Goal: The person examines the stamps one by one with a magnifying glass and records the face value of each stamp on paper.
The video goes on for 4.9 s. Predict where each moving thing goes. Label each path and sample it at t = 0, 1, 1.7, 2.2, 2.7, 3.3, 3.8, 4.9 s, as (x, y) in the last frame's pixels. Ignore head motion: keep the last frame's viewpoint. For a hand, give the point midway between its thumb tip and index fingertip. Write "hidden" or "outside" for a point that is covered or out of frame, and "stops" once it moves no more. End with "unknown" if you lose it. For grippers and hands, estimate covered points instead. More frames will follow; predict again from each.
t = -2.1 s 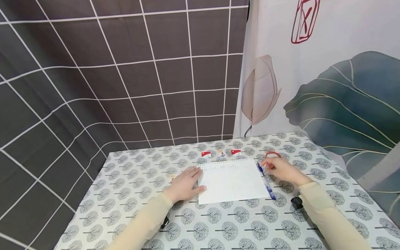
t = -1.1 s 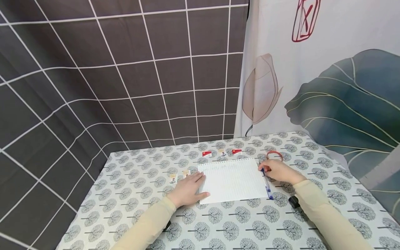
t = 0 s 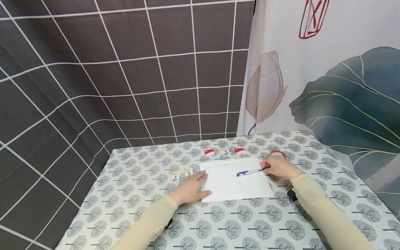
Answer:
blue and clear pen: (254, 172) (261, 150) (261, 153) (255, 153) (253, 153) (253, 152) stops
right hand: (266, 172) (267, 160) (257, 159) (252, 159) stops

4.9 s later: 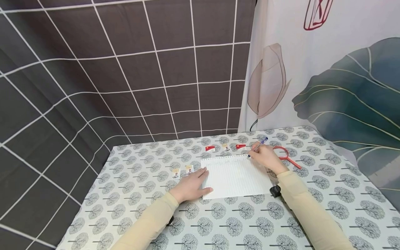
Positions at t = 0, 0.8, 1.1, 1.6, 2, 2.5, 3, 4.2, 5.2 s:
blue and clear pen: (258, 147) (259, 148) (258, 147) (259, 147) (262, 145) (267, 142) (273, 147) (275, 165) (276, 172)
right hand: (254, 155) (255, 153) (254, 154) (255, 155) (257, 150) (261, 146) (265, 146) (273, 161) (274, 167)

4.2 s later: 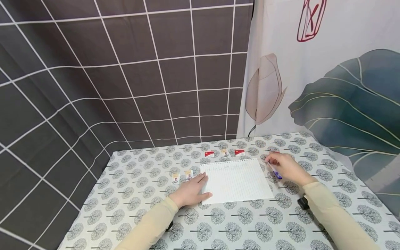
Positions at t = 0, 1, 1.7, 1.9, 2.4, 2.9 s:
blue and clear pen: (273, 169) (274, 176) (273, 182) (273, 182) (272, 181) (268, 180)
right hand: (271, 165) (272, 172) stops

